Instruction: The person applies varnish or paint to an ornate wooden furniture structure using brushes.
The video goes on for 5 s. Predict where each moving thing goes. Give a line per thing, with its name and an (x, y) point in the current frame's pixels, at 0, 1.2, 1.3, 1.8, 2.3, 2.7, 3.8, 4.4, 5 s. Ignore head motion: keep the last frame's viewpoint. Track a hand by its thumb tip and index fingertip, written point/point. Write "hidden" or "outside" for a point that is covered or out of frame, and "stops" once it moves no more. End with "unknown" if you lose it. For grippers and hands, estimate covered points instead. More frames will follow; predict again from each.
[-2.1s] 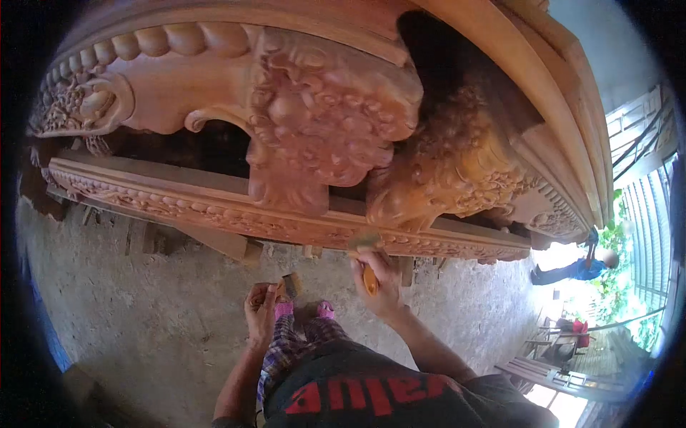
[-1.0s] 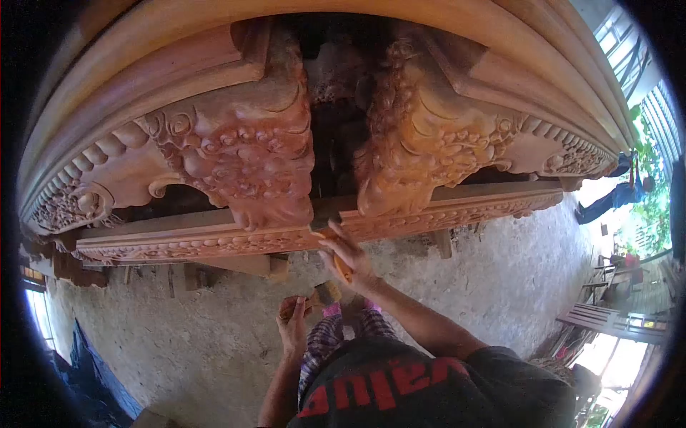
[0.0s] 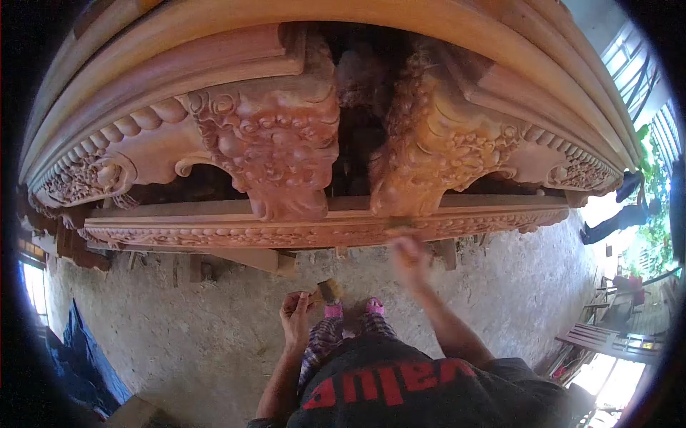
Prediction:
orange-handled paintbrush: (403, 238) (346, 240) (349, 238) (357, 232) (336, 237) (333, 239) hidden (368, 252) (465, 215)
dark-bristled wooden paintbrush: (320, 294) (321, 296) (323, 296) (323, 297) (296, 312) (295, 316) (201, 260) (354, 273) (309, 283)
left hand: (303, 294)/(307, 296) (305, 298)/(309, 298) (307, 297)/(311, 298) (308, 296)/(313, 296) (281, 313)/(286, 313) (280, 318)/(286, 318) (196, 275)/(199, 271) (345, 269)/(346, 267) (290, 283)/(294, 285)
right hand: (392, 246)/(393, 243) (338, 251)/(341, 246) (341, 248)/(344, 244) (339, 248)/(346, 239) (330, 249)/(329, 233) (328, 250)/(325, 234) (450, 252)/(450, 249) (373, 261)/(373, 257) (475, 217)/(472, 213)

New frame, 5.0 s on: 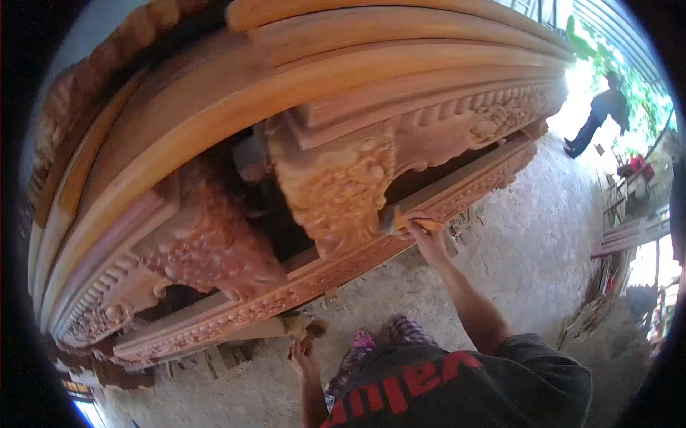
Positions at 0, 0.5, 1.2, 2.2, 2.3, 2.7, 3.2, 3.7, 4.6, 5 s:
orange-handled paintbrush: (405, 221) (408, 206) (404, 221) (503, 197) (471, 217) (461, 203) (531, 160) (447, 198) (535, 145) (527, 144)
dark-bristled wooden paintbrush: (310, 335) (363, 304) (401, 340) (471, 361) (474, 364) (490, 350) (488, 307) (488, 346) (483, 290) (481, 290)
left hand: (293, 341)/(298, 341) (348, 312)/(351, 312) (393, 358)/(395, 356) (469, 374)/(469, 374) (474, 377)/(472, 376) (490, 362)/(489, 363) (487, 321)/(485, 321) (489, 360)/(488, 361) (482, 297)/(479, 299) (481, 298)/(477, 301)
right hand: (416, 219)/(411, 216) (404, 200)/(401, 201) (403, 212)/(404, 214) (508, 203)/(498, 199) (482, 231)/(470, 228) (469, 210)/(459, 210) (530, 155)/(529, 153) (448, 195)/(441, 200) (532, 148)/(530, 140) (525, 154)/(521, 147)

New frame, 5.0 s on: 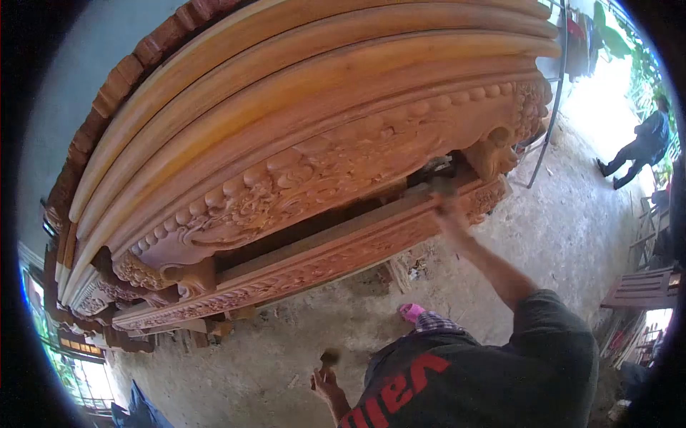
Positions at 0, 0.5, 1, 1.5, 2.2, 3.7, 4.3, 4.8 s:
orange-handled paintbrush: (444, 197) (475, 201) (398, 216) (462, 203) (440, 220) (528, 178) (523, 179) (579, 133)
dark-bristled wooden paintbrush: (327, 362) (333, 360) (334, 369) (342, 357) (339, 364) (377, 312) (396, 339) (455, 357)
left hand: (316, 371)/(317, 370) (327, 369)/(327, 368) (324, 378)/(323, 377) (330, 366)/(332, 370) (325, 374)/(327, 374) (361, 316)/(357, 319) (388, 353)/(384, 353) (444, 364)/(444, 365)
right hand: (432, 215)/(435, 201) (460, 208)/(458, 195) (388, 232)/(385, 222) (481, 201)/(476, 200) (444, 221)/(443, 217) (530, 190)/(529, 188) (521, 200)/(522, 190) (579, 141)/(579, 137)

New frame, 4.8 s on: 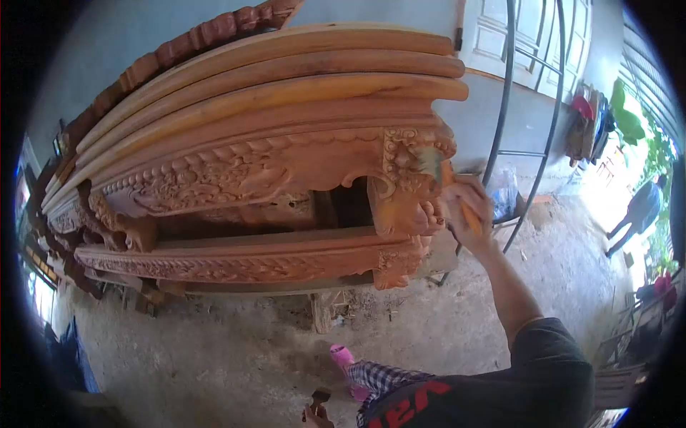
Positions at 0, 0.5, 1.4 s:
orange-handled paintbrush: (448, 184) (429, 206) (477, 230)
dark-bristled wooden paintbrush: (318, 400) (343, 400) (443, 269)
left hand: (304, 401)/(305, 403) (330, 402)/(332, 404) (452, 271)/(447, 266)
right hand: (447, 194)/(447, 189) (436, 238)/(429, 228) (481, 235)/(479, 234)

